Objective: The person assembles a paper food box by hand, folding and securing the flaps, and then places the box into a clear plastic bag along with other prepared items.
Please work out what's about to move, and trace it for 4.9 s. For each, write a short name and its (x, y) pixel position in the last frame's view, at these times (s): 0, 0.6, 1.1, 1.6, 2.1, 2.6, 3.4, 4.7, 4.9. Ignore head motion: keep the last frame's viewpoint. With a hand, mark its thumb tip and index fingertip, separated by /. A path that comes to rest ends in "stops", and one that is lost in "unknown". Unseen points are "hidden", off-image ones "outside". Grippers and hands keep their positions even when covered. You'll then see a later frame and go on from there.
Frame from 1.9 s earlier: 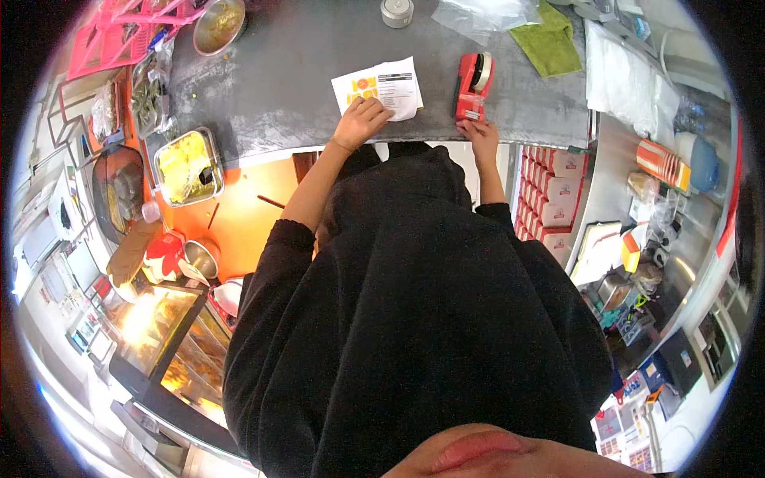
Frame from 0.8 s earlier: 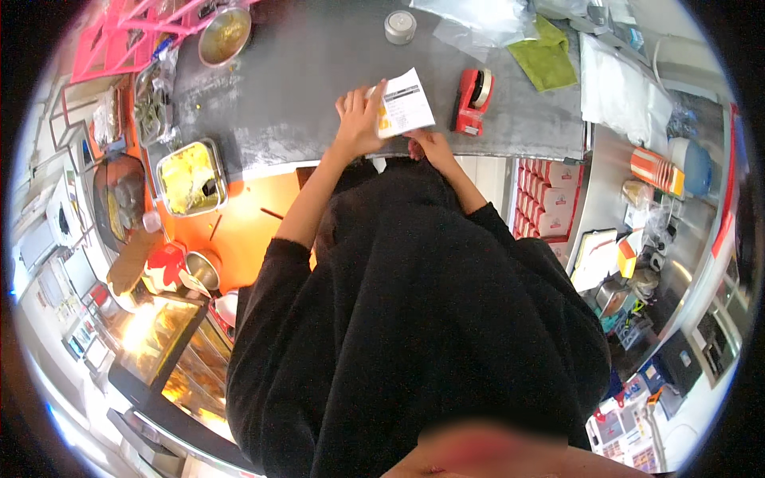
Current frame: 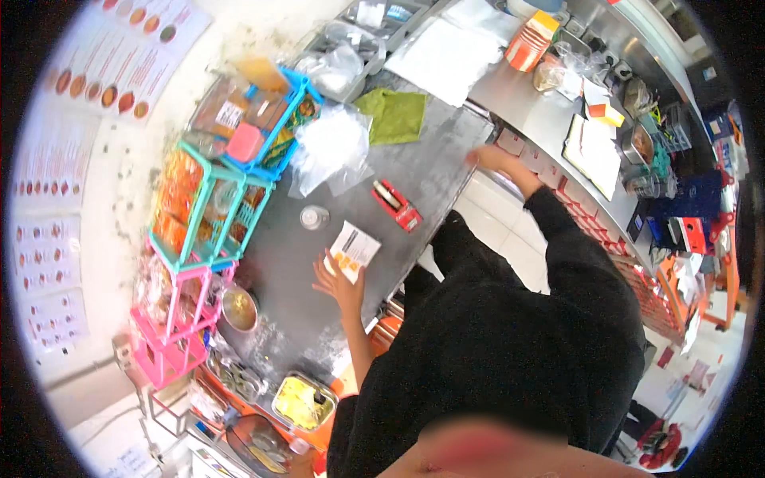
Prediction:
clear plastic carrier bag: hidden (431, 68) (509, 16) (529, 62) (503, 107) (448, 134) (396, 209) (387, 317) (384, 288)
left hand: (363, 269)/(327, 252) (399, 241)/(392, 233) (467, 111)/(453, 101) (460, 75)/(455, 72) (518, 109)/(514, 111) (440, 158)/(426, 150) (387, 295)/(379, 302) (361, 351)/(351, 334) (368, 319)/(350, 305)
right hand: (470, 165)/(465, 161) (454, 68)/(455, 68) outside (568, 28)/(567, 26) (513, 117)/(519, 118) (458, 93)/(442, 90) (394, 159)/(362, 136) (405, 285)/(391, 276) (407, 260)/(389, 253)

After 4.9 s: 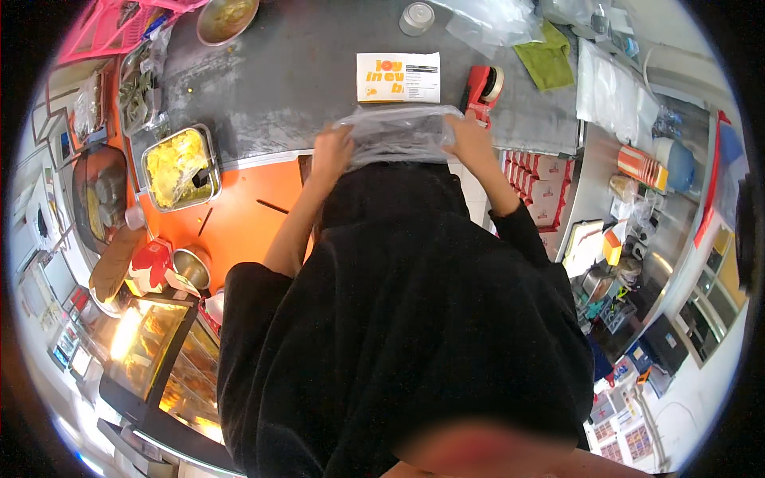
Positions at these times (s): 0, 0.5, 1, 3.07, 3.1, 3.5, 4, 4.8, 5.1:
white printed food box with order label: (398, 78) (399, 70) (370, 119) (488, 138) (503, 139) (558, 120) (547, 111) stops
small lidded sauce cup: (416, 18) (416, 18) (416, 18) (440, 147) (461, 148) (526, 115) (522, 103) stops
clear plastic carrier bag: (398, 135) (402, 141) (392, 119) (483, 145) (499, 148) (550, 122) (552, 114) (551, 114) (581, 110)
left hand: (343, 142)/(350, 113) (358, 151)/(364, 119) (349, 135)/(340, 94) (441, 181)/(442, 132) (463, 183)/(464, 136) (528, 127)/(526, 108) (523, 112)/(523, 88) (527, 129)/(523, 102) (593, 89)/(596, 74)
right hand: (445, 142)/(442, 119) (399, 87)/(363, 53) (383, 140)/(375, 95) (577, 178)/(571, 126) (592, 184)/(590, 127) (605, 146)/(597, 113) outside outside outside/(609, 1)

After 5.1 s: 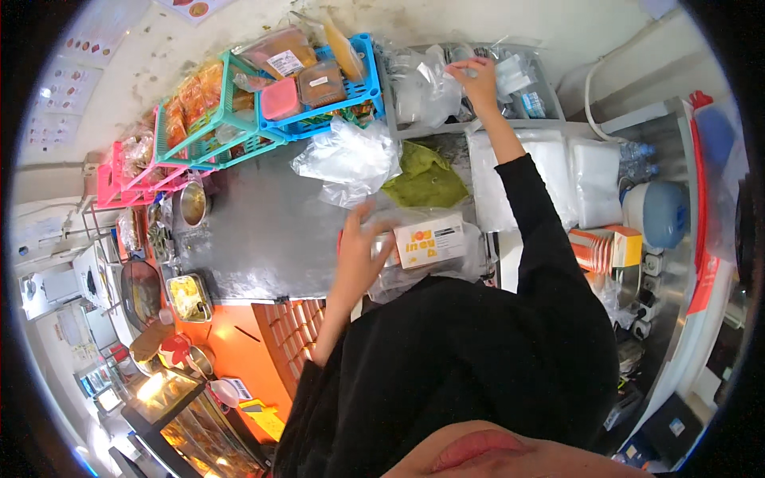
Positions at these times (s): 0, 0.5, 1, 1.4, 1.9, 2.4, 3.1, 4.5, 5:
white printed food box with order label: (429, 240) (429, 240) (429, 240) (429, 240) (429, 240) (429, 240) (429, 240) (429, 240) (439, 252)
clear plastic carrier bag: (428, 253) (428, 253) (428, 253) (428, 253) (423, 228) (432, 232) (421, 244) (411, 253) (421, 244)
small clear plastic packet: (440, 81) (432, 94) (413, 103) (356, 99) (402, 197) (413, 206) hidden hidden hidden
left hand: (391, 236)/(388, 218) (426, 100)/(420, 98) (399, 107)/(395, 105) (356, 101)/(353, 94) (409, 209)/(409, 203) (425, 207)/(418, 208) (366, 260)/(362, 257) (416, 248)/(414, 235) (438, 248)/(435, 229)
right hand: (448, 69)/(456, 69) (446, 94)/(451, 86) (430, 100)/(429, 101) (431, 108)/(423, 99) (428, 245)/(422, 227) (430, 263)/(415, 235) (466, 227)/(461, 212) (382, 284)/(370, 258) (389, 214)/(396, 211)

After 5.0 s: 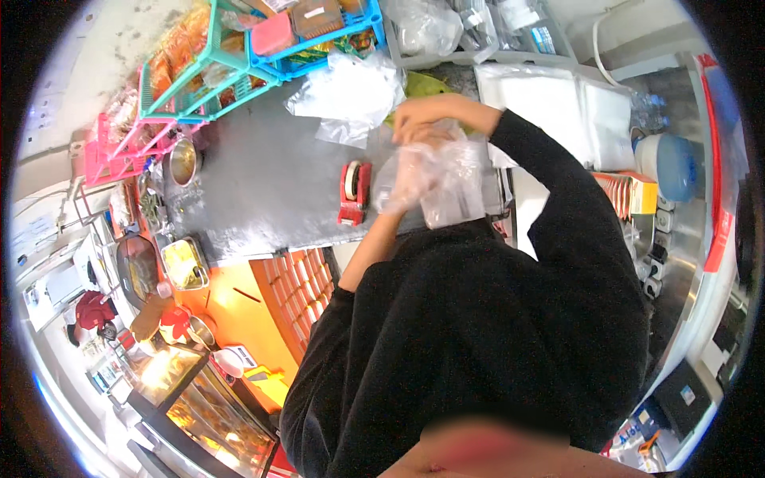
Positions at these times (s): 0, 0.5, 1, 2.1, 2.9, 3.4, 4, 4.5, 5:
white printed food box with order label: (453, 185) (453, 165) (460, 161) stops
clear plastic carrier bag: (433, 177) (443, 166) (448, 169) (440, 155) stops
thin twist tie: hidden hidden hidden (458, 163) (441, 173) (437, 175) (446, 159) (434, 163) (435, 162)
left hand: (452, 180)/(448, 159) (441, 164)/(443, 162) (435, 209)/(434, 204) (442, 163)/(436, 156) (429, 166)/(423, 161) (436, 160)/(433, 152) stops
right hand: (397, 144)/(403, 142) (429, 211)/(421, 214) (403, 45)/(407, 43) (465, 168)/(461, 164) (447, 171)/(451, 168) (443, 181)/(443, 174) (446, 156)/(448, 156) (441, 165)/(446, 162) (442, 163)/(446, 160)

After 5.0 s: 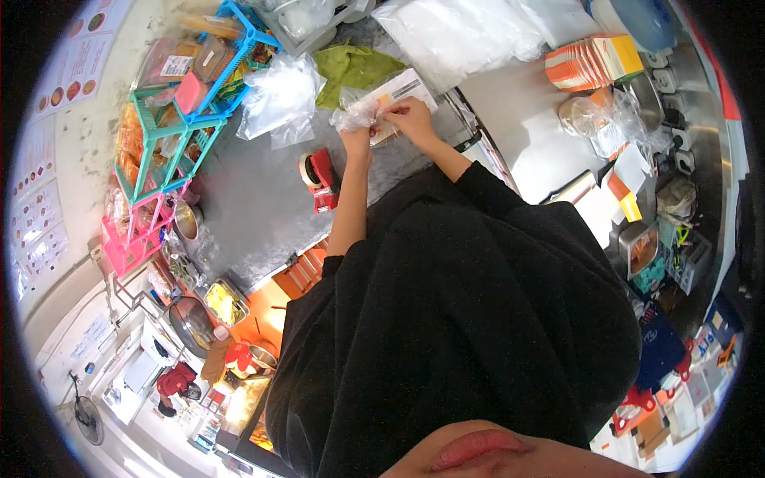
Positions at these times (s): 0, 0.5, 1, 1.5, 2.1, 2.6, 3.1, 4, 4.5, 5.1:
white printed food box with order label: (400, 102) (405, 100) (398, 104) (421, 127) (541, 115) (553, 139) stops
small lidded sauce cup: hidden hidden hidden hidden (505, 89) (542, 114) hidden hidden hidden hidden
clear plastic carrier bag: (378, 110) (388, 107) (385, 110) (398, 127) (531, 101) (541, 110) stops
orange, green and white paper food box: (624, 196) (624, 196) (624, 196) (624, 196) (624, 196) (610, 186) (623, 234) (627, 249) (610, 241) (606, 218)
left hand: (371, 112)/(368, 109) (369, 122)/(365, 106) (372, 120)/(361, 103) (360, 138)/(348, 121) (500, 75)/(498, 66) (538, 198)/(541, 202) (616, 220)/(626, 205) (626, 252)/(630, 249) (612, 242)/(613, 237) (606, 224)/(606, 222)
right hand: (384, 115)/(389, 110) (379, 108)/(369, 90) (408, 83)/(411, 64) (400, 124)/(397, 108) (567, 206)/(584, 200) (627, 197)/(618, 197) (630, 265)/(638, 266) (627, 285)/(640, 290) (623, 281)/(628, 292) (614, 272)/(618, 271)

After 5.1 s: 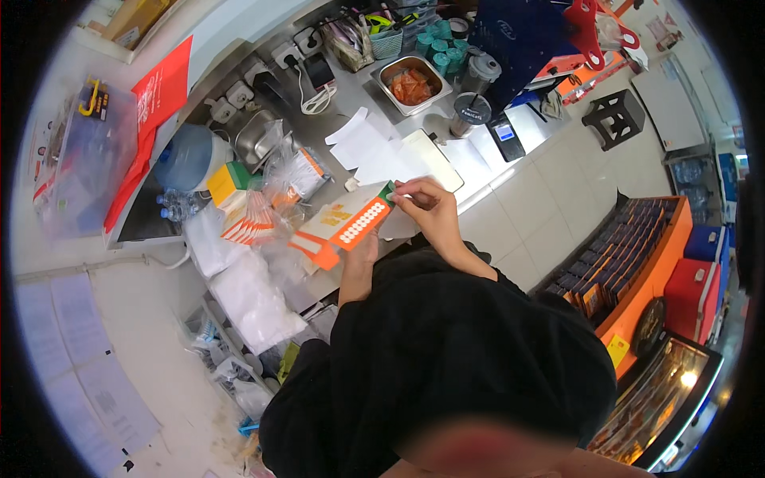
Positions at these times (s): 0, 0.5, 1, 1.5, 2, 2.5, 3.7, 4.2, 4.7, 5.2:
orange, green and white paper food box: (347, 222) (315, 209) (319, 209) (313, 251) (428, 210) (660, 218) (640, 46) (612, 48) (626, 52) (635, 42)
left hand: (361, 206)/(365, 196) (372, 217)/(366, 205) (368, 225)/(364, 214) (320, 217)/(313, 202) (412, 201)/(418, 183) (619, 210)/(632, 204) (622, 53)/(614, 45) (626, 68)/(615, 70) (633, 68)/(624, 70) (630, 57)/(629, 59)
right hand: (395, 202)/(394, 193) (372, 223)/(376, 186) (337, 214)/(317, 182) (336, 227)/(321, 196) (436, 193)/(479, 154) (634, 219)/(663, 217) (621, 46)/(608, 32) (558, 34)/(546, 24) (558, 30)/(546, 19) (640, 49)/(620, 22)

